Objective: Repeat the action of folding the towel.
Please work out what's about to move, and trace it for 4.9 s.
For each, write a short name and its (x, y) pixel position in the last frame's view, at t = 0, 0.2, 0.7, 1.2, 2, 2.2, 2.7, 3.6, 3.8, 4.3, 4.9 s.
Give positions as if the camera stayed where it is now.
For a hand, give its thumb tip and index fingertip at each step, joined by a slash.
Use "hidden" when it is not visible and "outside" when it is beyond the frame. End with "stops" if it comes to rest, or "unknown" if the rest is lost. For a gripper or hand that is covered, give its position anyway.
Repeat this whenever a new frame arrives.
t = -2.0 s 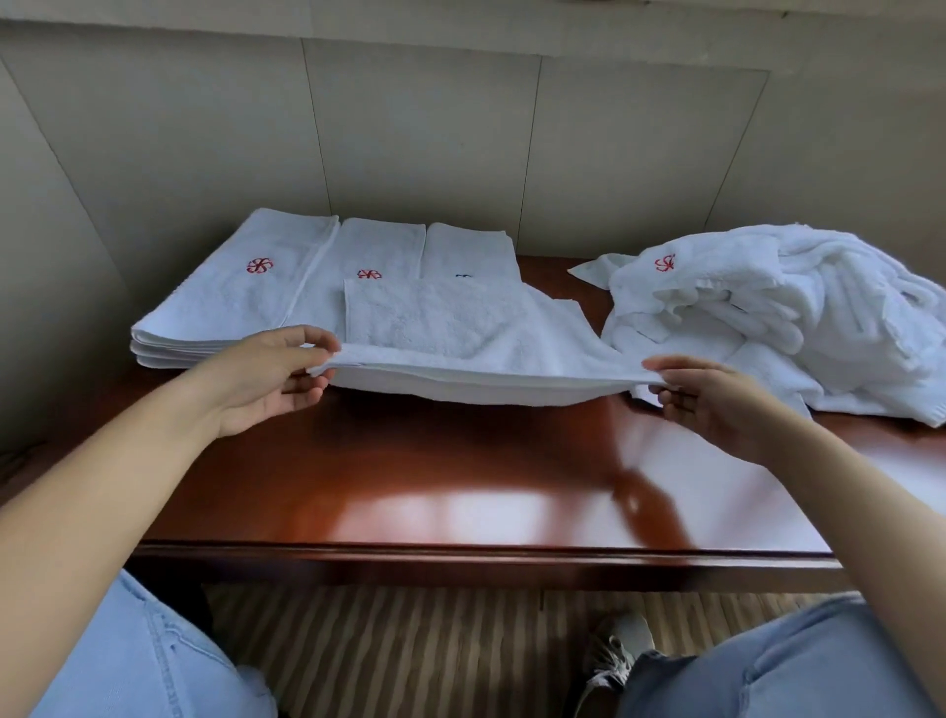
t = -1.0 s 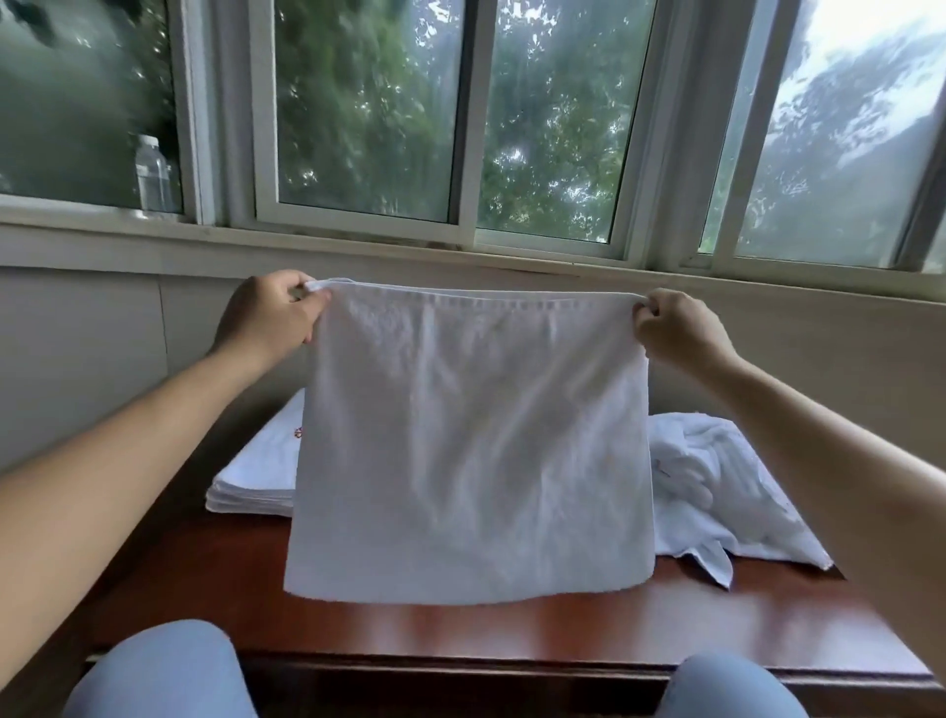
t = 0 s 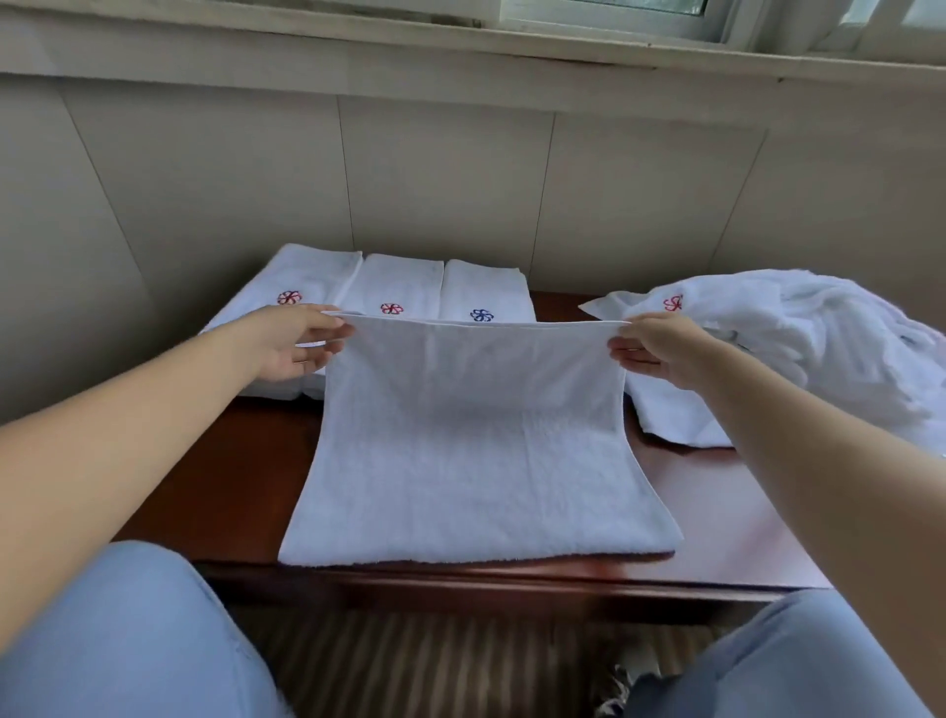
white towel with purple flower: (477, 447) (481, 452) (482, 480) (479, 486) (480, 486) (480, 486) (480, 486) (480, 486) (480, 486) (467, 487) (487, 467)
left hand: (340, 326)/(345, 317) (330, 351)/(335, 343) (314, 527)/(292, 531) (312, 571)/(293, 568) (461, 448)/(463, 415) (462, 450)/(464, 415) (422, 453)/(400, 416) (561, 459)/(567, 440) (604, 442)/(606, 443) (634, 448)/(609, 444) (611, 368)/(601, 361)
right hand: (620, 333)/(613, 331) (643, 362)/(630, 358) (664, 527)/(663, 522) (663, 538)/(654, 535) (481, 443)/(484, 415) (481, 444)/(485, 415) (530, 445)/(534, 419) (601, 461)/(592, 435) (615, 461)/(602, 428) (620, 454)/(623, 427) (633, 474)/(632, 475)

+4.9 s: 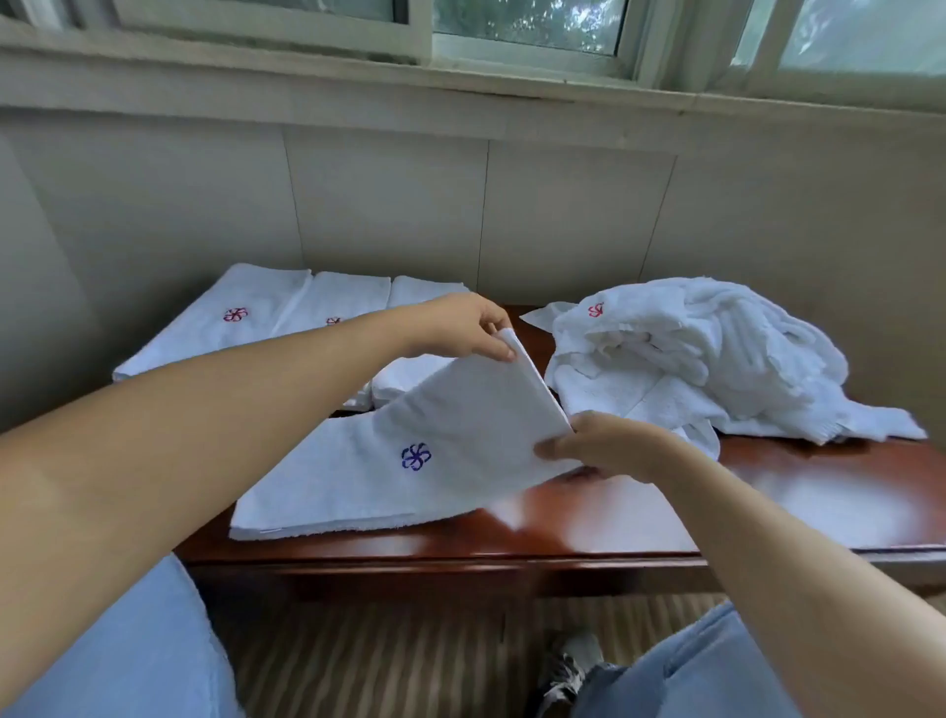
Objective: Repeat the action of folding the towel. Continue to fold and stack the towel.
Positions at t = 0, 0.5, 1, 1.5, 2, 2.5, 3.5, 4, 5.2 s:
white towel with purple flower: (417, 459) (421, 354) (400, 282) (400, 254) (417, 290) (435, 349) (429, 331) stops
left hand: (515, 359)/(507, 354) (382, 164)/(384, 158) (313, 41)/(313, 24) (345, 105)/(356, 69) (383, 192)/(392, 167) (401, 280)/(392, 263) (417, 297)/(412, 286) (428, 352)/(428, 336) (589, 337)/(586, 340)
right hand: (540, 454)/(542, 456) (537, 207)/(550, 228) (510, 101)/(496, 86) (501, 161)/(501, 111) (464, 222)/(461, 195) (453, 291)/(460, 270) (426, 301)/(431, 291) (445, 361)/(450, 346) (655, 342)/(660, 324)

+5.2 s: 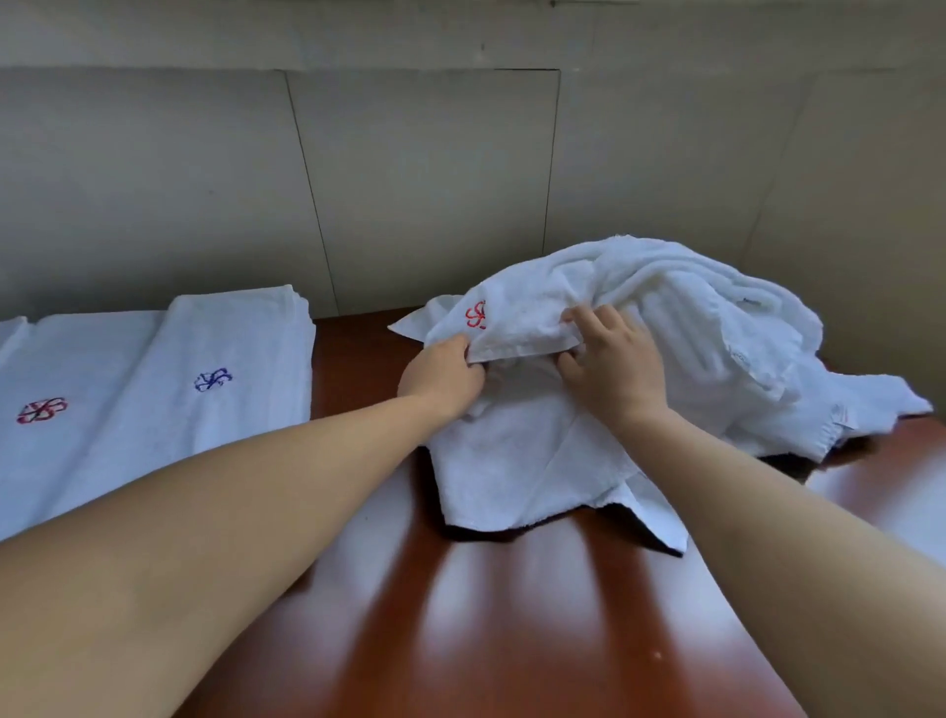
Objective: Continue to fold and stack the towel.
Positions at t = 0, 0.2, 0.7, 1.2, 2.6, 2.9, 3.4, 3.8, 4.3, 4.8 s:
white towel with red flower: (532, 308) (529, 312) (546, 311) (600, 259) (387, 625) (398, 622) (339, 598) (221, 623) (222, 623) (235, 626)
left hand: (471, 364)/(466, 371) (454, 370)/(457, 379) (323, 276)/(351, 280) (445, 149)/(365, 181) (126, 668)/(157, 600) (130, 654)/(152, 586) outside outside outside outside
right hand: (566, 355)/(570, 326) (565, 353)/(565, 329) (634, 247)/(621, 268) outside (379, 560)/(357, 532) (437, 539)/(432, 478) (334, 370)/(317, 338) (171, 506)/(151, 489) (345, 485)/(343, 477) (389, 529)/(412, 537)

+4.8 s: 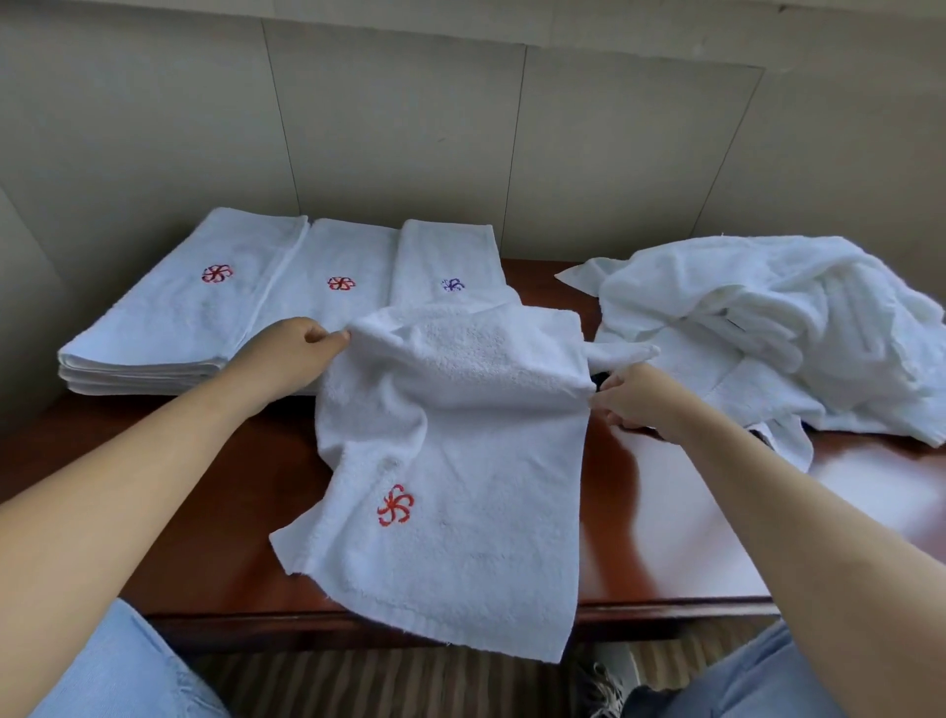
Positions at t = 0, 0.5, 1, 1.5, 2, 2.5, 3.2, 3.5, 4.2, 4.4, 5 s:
white towel with red flower: (458, 452) (459, 446) (486, 429) (483, 427) (495, 418) (574, 191) (478, 336) (452, 416) (450, 423) (448, 425) (453, 417)
left hand: (350, 325)/(331, 354) (339, 331)/(334, 340) (339, 321)/(340, 307) (341, 331)/(351, 316) (336, 280)/(343, 287) outside (283, 158)/(283, 108) (338, 396)/(324, 363) (302, 455)/(293, 446) (293, 463)/(292, 447) (261, 433)/(258, 425)
right hand: (595, 406)/(607, 416) (593, 363)/(591, 363) (643, 347)/(630, 327) (637, 355)/(632, 344) (685, 335)/(706, 358) outside (676, 183)/(703, 126) (581, 416)/(584, 418) (580, 483)/(597, 476) (580, 479)/(590, 475) (637, 409)/(646, 410)

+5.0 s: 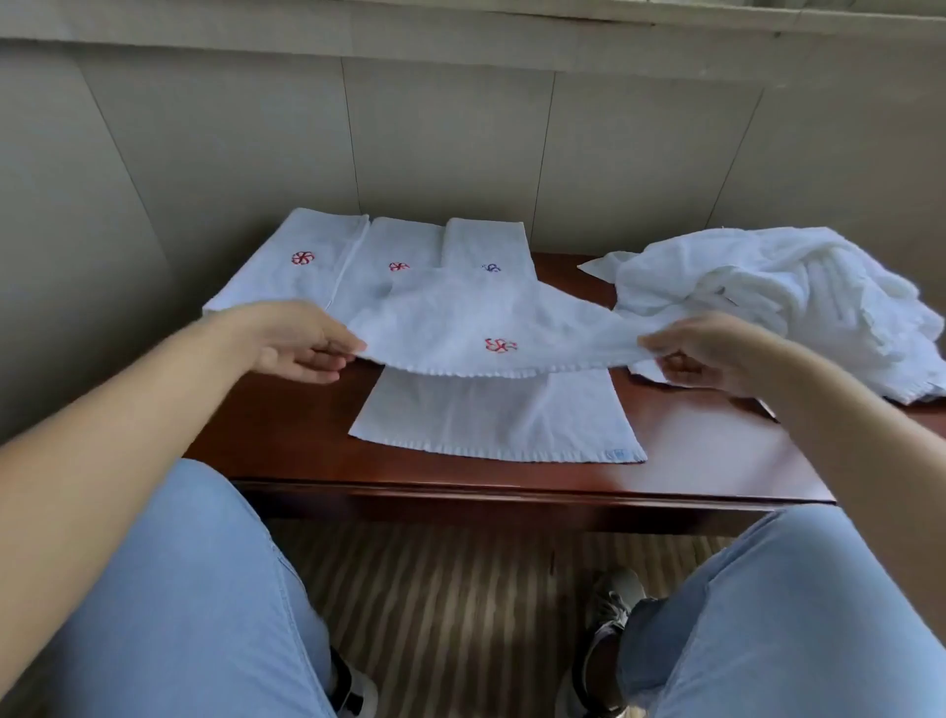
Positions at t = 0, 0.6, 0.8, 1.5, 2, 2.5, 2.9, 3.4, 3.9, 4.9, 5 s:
white towel with red flower: (495, 355) (493, 375) (493, 374) (495, 375) (495, 343) (513, 240) (519, 192) (486, 399) (482, 382) (486, 419) (486, 419)
left hand: (362, 356)/(357, 353) (360, 434)/(353, 434) (363, 435)/(355, 430) (381, 410)/(377, 424) (367, 345)/(361, 349) (354, 211)/(353, 177) outside (360, 269)/(360, 285) (360, 260)/(358, 273) (360, 426)/(342, 427) (416, 392)/(403, 387)
right hand: (636, 349)/(644, 351) (639, 454)/(652, 455) (632, 451)/(647, 455) (609, 436)/(612, 445) (653, 379)/(651, 381) (680, 231)/(680, 196) outside/(795, 29) (634, 291)/(627, 310) (610, 283)/(606, 289) (619, 423)/(617, 421) (571, 399)/(571, 397)

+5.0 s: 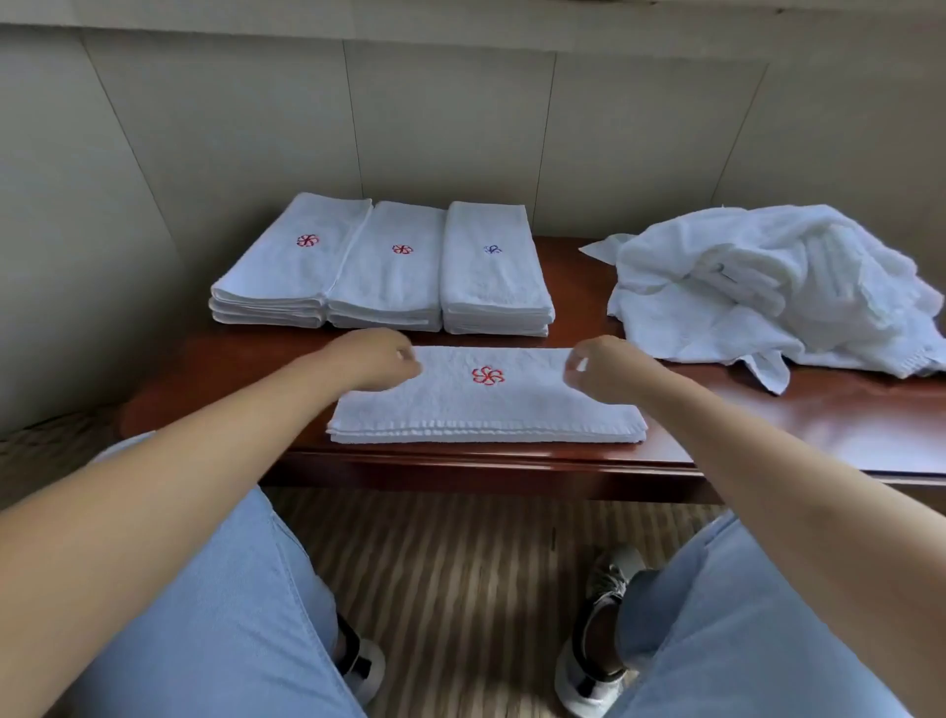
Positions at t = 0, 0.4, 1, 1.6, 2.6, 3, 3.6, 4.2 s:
white towel with red flower: (488, 392) (488, 392) (488, 392) (488, 392) (504, 394) (504, 380) (472, 253) (363, 156)
left hand: (420, 363)/(407, 360) (480, 377)/(482, 353) (473, 381)/(463, 351) (444, 377)/(435, 353) (602, 366)/(581, 357) (599, 321)/(591, 316) (444, 103)/(440, 100) outside
right hand: (569, 370)/(570, 370) (495, 371)/(492, 354) (499, 375)/(504, 351) (557, 381)/(572, 357) (603, 383)/(612, 370) (602, 391)/(601, 396) (593, 132)/(583, 150) (444, 14)/outside

